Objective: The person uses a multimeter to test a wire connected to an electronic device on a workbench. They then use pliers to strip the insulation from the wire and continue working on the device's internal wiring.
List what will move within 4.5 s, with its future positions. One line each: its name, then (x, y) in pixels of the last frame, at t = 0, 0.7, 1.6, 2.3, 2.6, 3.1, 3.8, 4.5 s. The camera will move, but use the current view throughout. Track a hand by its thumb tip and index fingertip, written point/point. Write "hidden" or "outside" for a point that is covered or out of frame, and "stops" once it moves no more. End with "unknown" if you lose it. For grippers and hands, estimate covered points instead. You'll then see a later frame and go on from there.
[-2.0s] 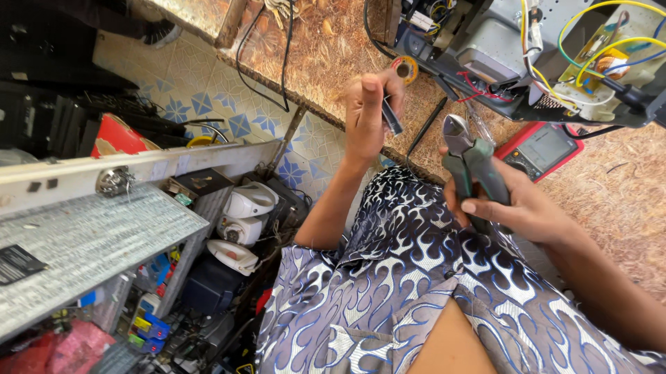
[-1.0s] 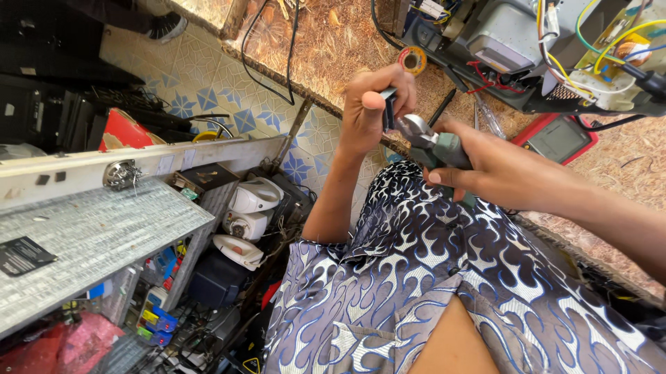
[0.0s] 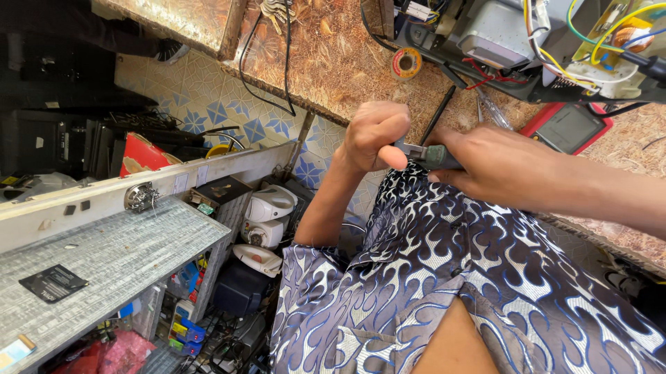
green-handled cutting pliers: (437, 157) (458, 169) (452, 132) (466, 134) (455, 119) (448, 105) (444, 104) (438, 112)
small black plastic piece: (400, 144) hidden hidden (392, 112) (397, 113) (399, 110) (390, 109) (387, 122)
left hand: (396, 163)/(386, 140) (445, 155)/(450, 141) (426, 100)/(419, 125) (394, 90)/(402, 120) (397, 85)/(391, 121) (395, 86)/(399, 115) (383, 86)/(388, 114) (387, 90)/(384, 117)
right hand: (433, 181)/(447, 158) (441, 196)/(459, 192) (445, 142)/(455, 135) (492, 157)/(462, 101) (490, 104)/(486, 108) (487, 91)/(483, 85) (453, 78)/(459, 68) (464, 101)/(465, 108)

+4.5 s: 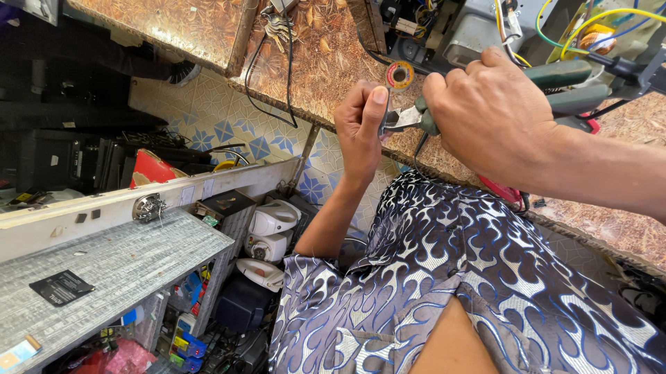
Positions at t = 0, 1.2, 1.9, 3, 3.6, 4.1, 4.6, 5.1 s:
green-handled cutting pliers: (431, 114) (434, 133) (432, 127) (421, 133) (416, 135) (413, 137) (405, 134) (404, 123)
small black plastic piece: (383, 122) (380, 124) (397, 118) (367, 137) (359, 144) (362, 150) (355, 147) (346, 135)
left hand: (381, 91)/(380, 117) (378, 136)/(386, 112) (386, 126)/(392, 117) (364, 140)/(365, 128) (359, 143)/(359, 132) (357, 145)/(360, 135) (356, 143)/(354, 135) (353, 139)/(346, 128)
right hand: (454, 103)/(456, 109) (436, 154)/(426, 135) (421, 155)/(439, 129) (445, 146)/(438, 121) (440, 150)/(428, 124) (443, 154)/(423, 134) (434, 136)/(421, 130) (422, 108)/(418, 107)

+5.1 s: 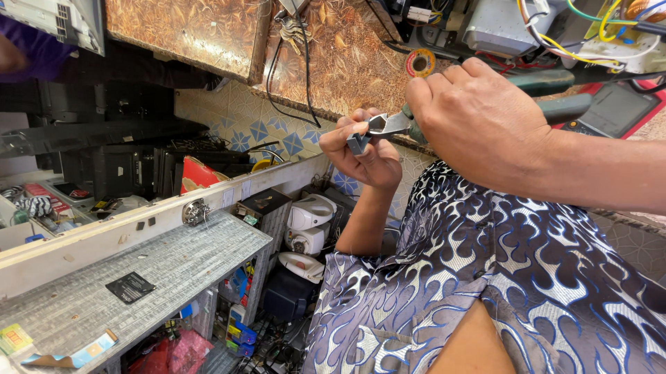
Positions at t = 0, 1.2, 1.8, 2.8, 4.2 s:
green-handled cutting pliers: (418, 125) (432, 128) (425, 134) (399, 129) (405, 115)
small black plastic piece: (357, 143) (372, 132) (374, 143) (343, 152) (355, 134)
left hand: (363, 148)/(358, 135) (365, 142)/(371, 123) (370, 147)/(372, 131) (348, 157)/(342, 146) (330, 143)/(350, 141)
right hand: (436, 107)/(432, 106) (442, 145)/(442, 137) (422, 155)/(444, 125) (420, 113)/(415, 118) (422, 89)/(423, 100)

